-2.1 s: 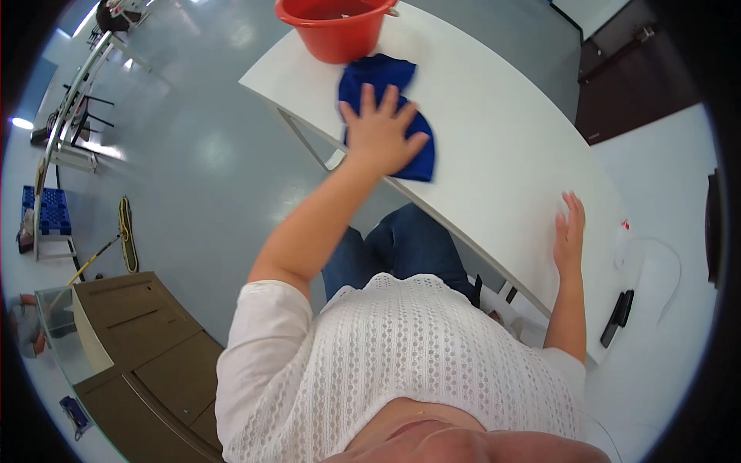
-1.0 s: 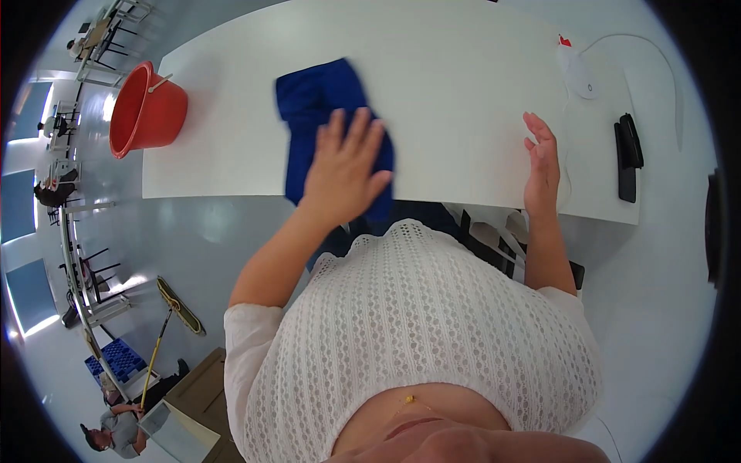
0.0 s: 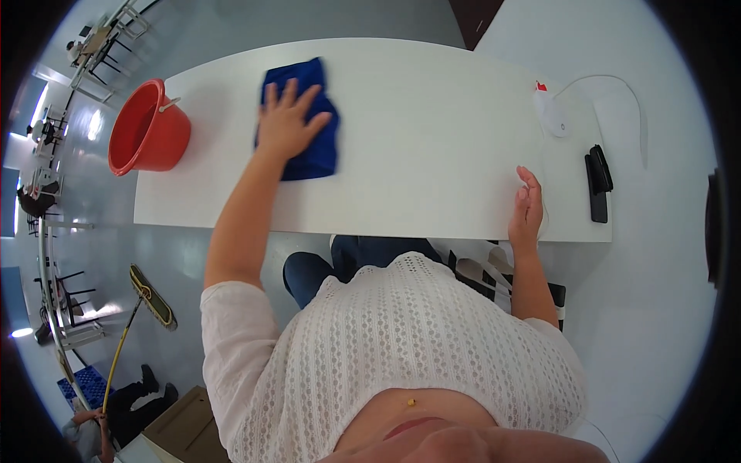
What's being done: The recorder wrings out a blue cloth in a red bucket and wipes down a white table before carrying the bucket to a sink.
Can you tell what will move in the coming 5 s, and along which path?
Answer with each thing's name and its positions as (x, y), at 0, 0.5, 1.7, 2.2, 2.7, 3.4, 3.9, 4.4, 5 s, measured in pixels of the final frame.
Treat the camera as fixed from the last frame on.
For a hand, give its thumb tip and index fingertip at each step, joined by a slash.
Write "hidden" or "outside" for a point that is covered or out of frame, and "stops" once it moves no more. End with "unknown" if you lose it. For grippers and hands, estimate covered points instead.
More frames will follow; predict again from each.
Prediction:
blue cloth: (299, 120) (257, 116) (458, 121) (280, 136) (258, 159) (464, 180) (353, 176) (242, 181) (341, 159)
left hand: (327, 117)/(315, 87) (284, 95)/(266, 80) (489, 139)/(488, 109) (308, 134)/(300, 104) (286, 153)/(274, 122) (503, 212)/(509, 170) unknown
right hand: (524, 191)/(524, 172) (522, 201)/(514, 189) (533, 194)/(518, 190) (528, 191)/(516, 187) (532, 198)/(517, 193) (542, 204)/(525, 198) (550, 197)/(533, 192) (547, 196)/(530, 193) (541, 198)/(525, 195)

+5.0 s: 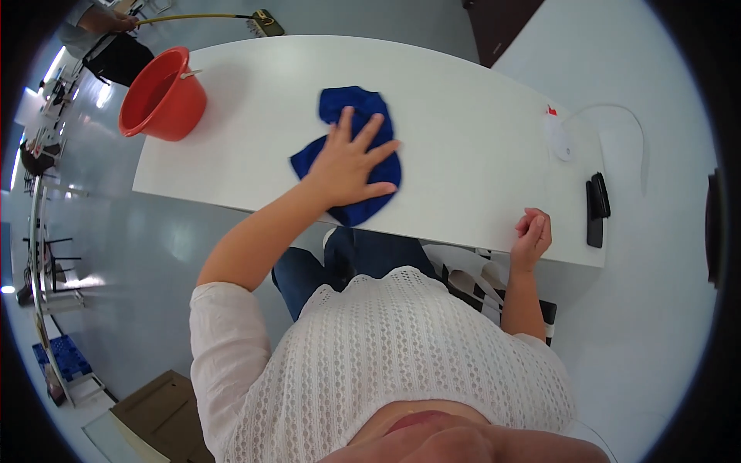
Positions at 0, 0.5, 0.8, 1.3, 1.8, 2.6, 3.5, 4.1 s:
blue cloth: (353, 154) (461, 180) (413, 162) (238, 153) (245, 126) (476, 155) (240, 158) (454, 186)
left hand: (388, 187)/(394, 144) (481, 220)/(494, 184) (432, 190)/(439, 155) (259, 167)/(252, 133) (277, 120)/(259, 83) (489, 169)/(501, 148) (258, 154)/(261, 128) (477, 206)/(493, 171)

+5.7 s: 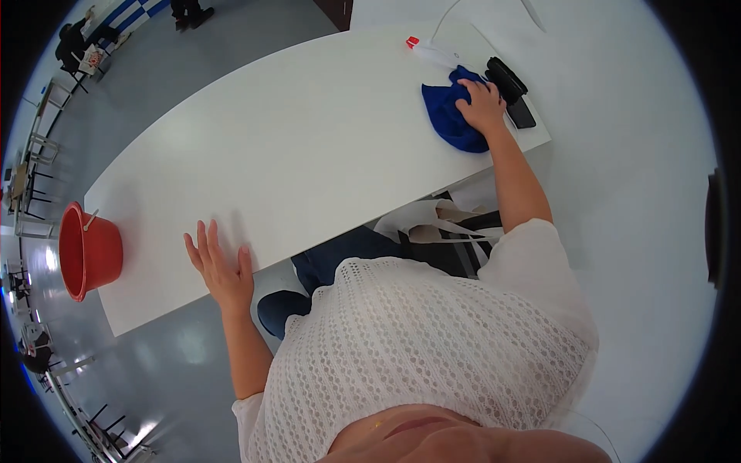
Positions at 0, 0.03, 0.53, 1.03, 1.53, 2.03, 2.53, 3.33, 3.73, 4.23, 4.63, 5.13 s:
blue cloth: (461, 110) (460, 112) (380, 160) (467, 137) (265, 198) (366, 88) (262, 93) (287, 110) (384, 114) (199, 236) (212, 221) (215, 219)
left hand: (240, 245)/(216, 221) (240, 245)/(215, 221) (241, 244)/(216, 221) (245, 245)/(219, 220) (231, 244)/(202, 224) (238, 244)/(206, 224) (244, 241)/(211, 221) (236, 245)/(197, 227) (220, 268)/(184, 246) (215, 264)/(184, 243) (253, 239)/(232, 209) (248, 223)/(231, 192)
right hand: (459, 104)/(461, 82) (457, 108)/(458, 85) (372, 181)/(362, 139) (456, 134)/(460, 110) (258, 222)/(239, 200) (353, 78)/(356, 55) (233, 99)/(239, 73) (279, 108)/(268, 89) (363, 117)/(359, 92) (214, 203)/(193, 183) (439, 122)/(432, 100) (452, 138)/(450, 121)

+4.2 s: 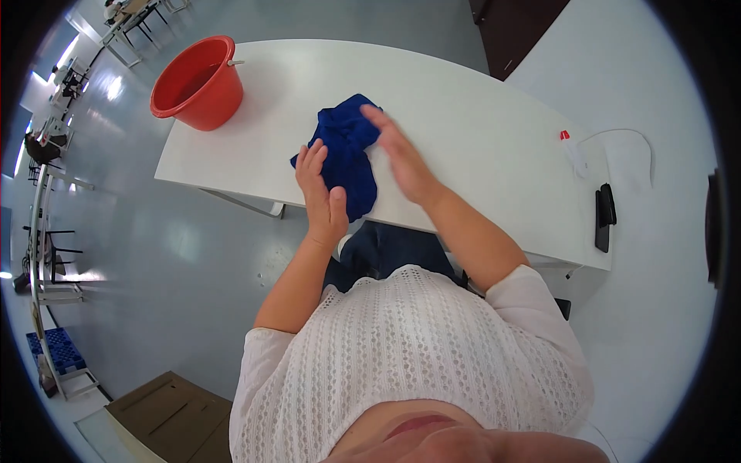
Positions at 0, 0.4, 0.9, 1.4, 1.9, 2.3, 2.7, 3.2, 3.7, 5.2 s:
blue cloth: (344, 152) (350, 150) (352, 151) (248, 146) (340, 147) (463, 180) (498, 199) (306, 135) (295, 128) (310, 154)
left hand: (344, 184)/(323, 147) (371, 191)/(372, 155) (375, 176)/(380, 142) (244, 155)/(244, 125) (342, 157)/(355, 131) (474, 208)/(493, 185) (509, 225)/(521, 206) (321, 138)/(319, 115) (312, 124)/(308, 96) (318, 163)/(316, 131)
right hand: (386, 137)/(371, 110) (557, 204)/(558, 186) (553, 222)/(557, 210) (551, 222)/(554, 212) (549, 224)/(552, 212) (549, 226)/(551, 214) (554, 224)/(552, 213) stops

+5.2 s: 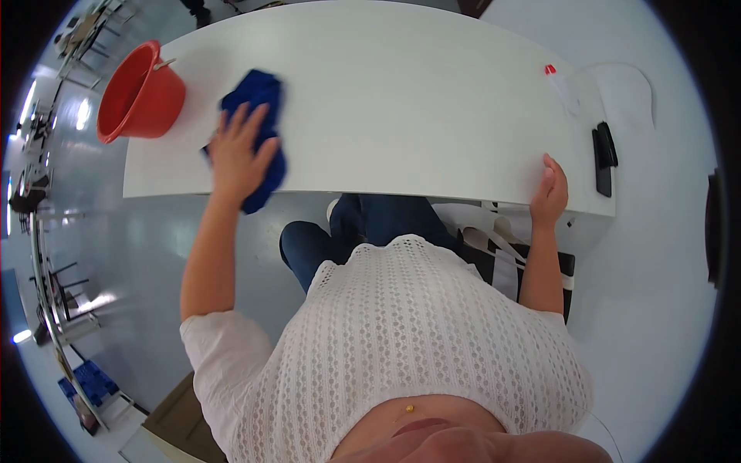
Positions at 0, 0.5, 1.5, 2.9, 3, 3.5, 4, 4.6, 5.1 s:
blue cloth: (251, 138) (219, 150) (409, 96) (278, 87) (292, 75) stops
red plastic bucket: (140, 95) (140, 95) (140, 95) (140, 95) (140, 95) (160, 92) (96, 104) (71, 71) (105, 5)
left hand: (273, 140)/(264, 107) (238, 138)/(224, 111) (171, 203)/(159, 183) (124, 141)/(138, 135) (124, 145)/(139, 140) (163, 119)/(172, 122) (110, 125)/(118, 118) (81, 88)/(88, 81) (106, 25)/(112, 19)
right hand: (550, 169)/(548, 158) (549, 173)/(547, 159) (391, 105)/(393, 71) (274, 79)/(288, 65) (250, 76)/(266, 77) (232, 95)/(241, 94) (162, 119)/(172, 107) (115, 70)/(125, 62) (142, 5)/(147, 2)

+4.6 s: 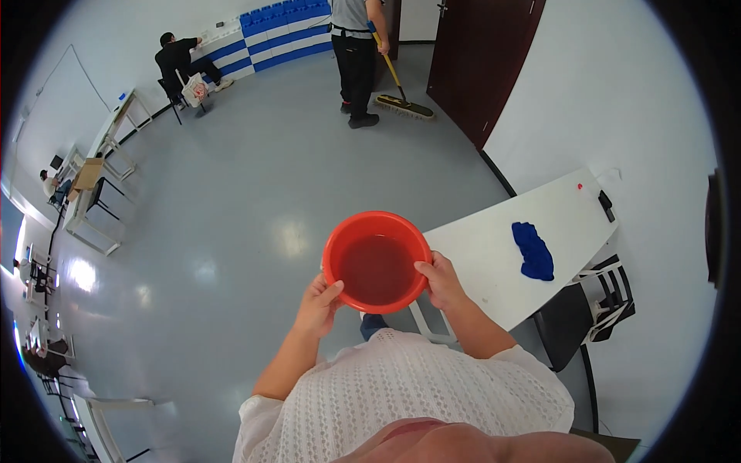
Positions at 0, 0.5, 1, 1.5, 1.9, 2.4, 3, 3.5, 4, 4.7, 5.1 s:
red plastic bucket: (377, 262) (315, 163) (301, 103) (326, 81) (344, 63) (366, 47) (385, 36) (388, 25) (396, 20) (396, 15) (400, 13)
dark brown door with copper handle and electronic lock: (390, 29) (390, 29) (390, 29) (390, 29) (390, 29) (390, 29) (390, 29) (372, 14) (367, 13) (356, 4) (355, 6)
left hand: (341, 283)/(345, 274) (286, 195)/(290, 188) (283, 130)/(290, 125) (274, 122)/(279, 126) (257, 121)/(257, 124) (312, 65)/(311, 67) (356, 10)/(348, 3) outside outside (366, 17)/(362, 11) (353, 18)/(347, 16)
right hand: (417, 264)/(414, 254) (356, 184)/(356, 181) (345, 131)/(347, 128) (357, 100)/(358, 98) (370, 81)/(373, 78) (387, 64)/(389, 62) (403, 50)/(405, 49) (401, 39)/(404, 38) (410, 34)/(411, 34) (408, 26)/(411, 26) (410, 25)/(411, 26)

